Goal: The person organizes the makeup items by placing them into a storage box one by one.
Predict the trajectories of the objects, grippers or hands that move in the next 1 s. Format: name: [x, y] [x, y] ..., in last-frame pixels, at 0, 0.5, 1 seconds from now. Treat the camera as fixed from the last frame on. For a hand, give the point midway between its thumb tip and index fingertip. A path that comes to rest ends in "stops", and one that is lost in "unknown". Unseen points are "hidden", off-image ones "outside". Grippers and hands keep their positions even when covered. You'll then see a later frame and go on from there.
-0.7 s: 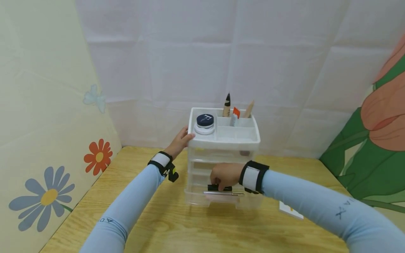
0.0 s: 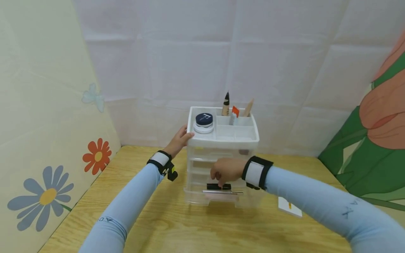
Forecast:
right hand: [225, 184] [241, 167] [280, 153]

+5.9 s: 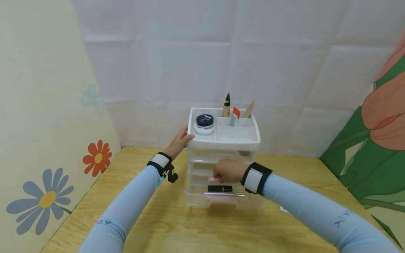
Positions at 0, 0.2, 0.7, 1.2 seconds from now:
right hand: [227, 183] [224, 185] [228, 182] [252, 169]

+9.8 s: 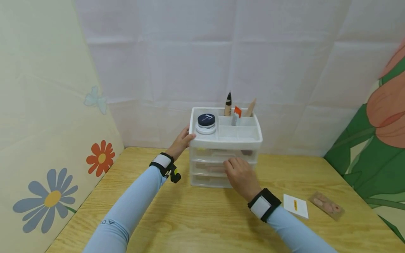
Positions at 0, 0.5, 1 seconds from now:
right hand: [236, 167] [237, 165] [230, 174]

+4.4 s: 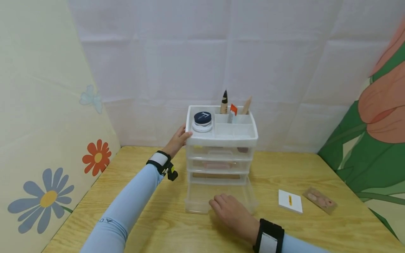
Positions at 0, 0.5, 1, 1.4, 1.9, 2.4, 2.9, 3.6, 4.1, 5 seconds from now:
white square compact with yellow stripe: [290, 201] [290, 201] [290, 201] [287, 200] [287, 200] [281, 188] [249, 177] [211, 184] [200, 190] [195, 195]
right hand: [224, 206] [245, 198] [285, 194] [291, 199] [291, 201] [285, 190] [254, 178] [218, 186] [208, 194] [204, 196]

